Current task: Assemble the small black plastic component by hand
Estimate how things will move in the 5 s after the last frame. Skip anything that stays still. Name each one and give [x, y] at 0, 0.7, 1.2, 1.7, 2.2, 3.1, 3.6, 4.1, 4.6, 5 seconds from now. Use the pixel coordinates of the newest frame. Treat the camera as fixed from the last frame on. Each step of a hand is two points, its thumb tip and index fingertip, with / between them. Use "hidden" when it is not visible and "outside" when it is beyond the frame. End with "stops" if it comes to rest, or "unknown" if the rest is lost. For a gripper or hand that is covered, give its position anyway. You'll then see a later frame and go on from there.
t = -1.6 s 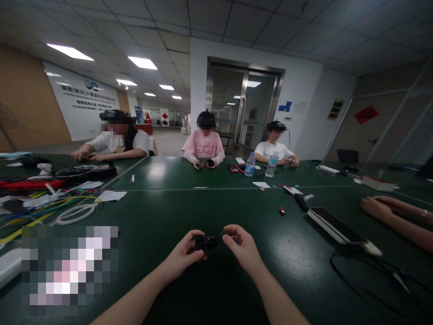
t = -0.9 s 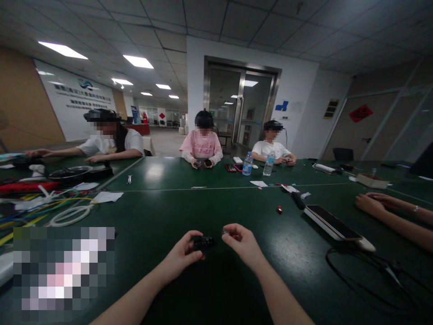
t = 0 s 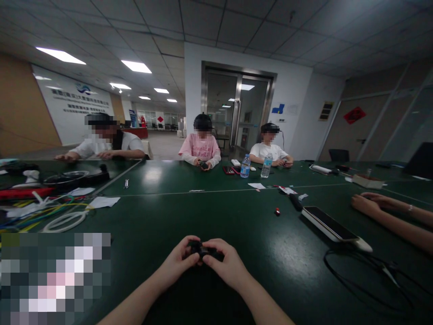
right hand: [205, 258]/[201, 247] [203, 263]/[200, 248] [204, 262]/[201, 248] [207, 256]/[202, 245] [209, 256]/[202, 248] [205, 258]/[202, 250] [206, 259]/[203, 250] [207, 260]/[204, 251] [207, 260]/[203, 252] [214, 243]/[213, 236]

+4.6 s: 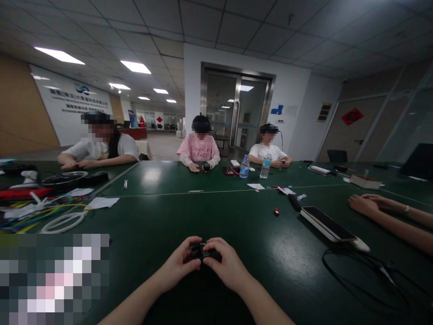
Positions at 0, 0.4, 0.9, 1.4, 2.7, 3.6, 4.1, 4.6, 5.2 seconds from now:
right hand: [206, 261]/[202, 253] [214, 244]/[212, 237] [241, 225]/[238, 221] [242, 227]/[240, 222] [208, 256]/[202, 249] [207, 261]/[202, 251] [208, 257]/[204, 245] [208, 258]/[204, 253] [208, 258]/[204, 248]

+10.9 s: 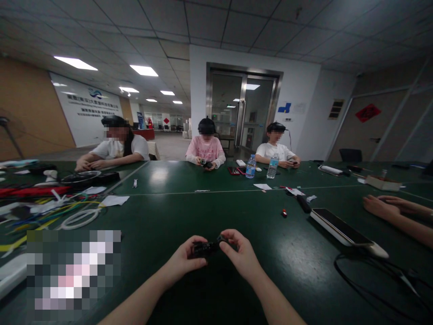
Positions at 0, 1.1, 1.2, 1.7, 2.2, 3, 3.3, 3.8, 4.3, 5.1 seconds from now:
left hand: [205, 262]/[206, 244] [206, 263]/[207, 244] [206, 264]/[207, 244] [208, 264]/[209, 246] [205, 249]/[206, 244] [206, 246]/[205, 246] [205, 247]/[205, 246] [205, 248]/[205, 246] [205, 246]/[205, 246] [206, 258]/[207, 242]
right hand: [221, 243]/[219, 236] [217, 246]/[216, 239] [215, 249]/[214, 241] [210, 264]/[207, 253] [212, 261]/[208, 244] [212, 260]/[211, 256] [213, 261]/[211, 254] [211, 262]/[211, 258] [213, 260]/[208, 247] [214, 253]/[211, 241]

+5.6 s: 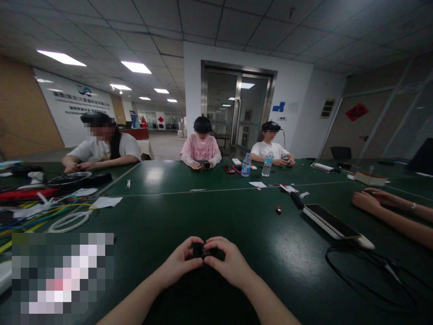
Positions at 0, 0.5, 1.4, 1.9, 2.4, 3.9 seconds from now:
tiny gray insert piece: hidden hidden [219, 236] [210, 244] hidden hidden
right hand: [207, 260]/[204, 249] [207, 261]/[203, 251] [219, 236]/[217, 232] [209, 250]/[206, 243] [208, 260]/[202, 247] [207, 257]/[204, 251]

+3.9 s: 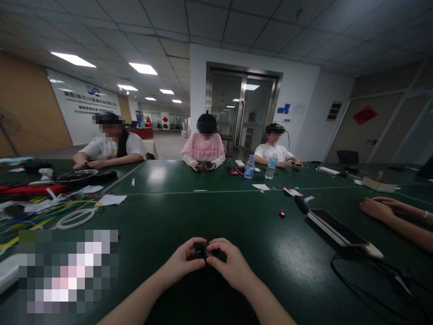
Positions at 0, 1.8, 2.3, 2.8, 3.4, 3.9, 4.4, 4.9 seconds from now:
right hand: [209, 259]/[206, 252] [209, 269]/[206, 255] [208, 269]/[206, 255] [207, 269]/[205, 256] [205, 267]/[205, 254] [207, 263]/[206, 250] [209, 255]/[206, 245] [206, 264]/[204, 252]

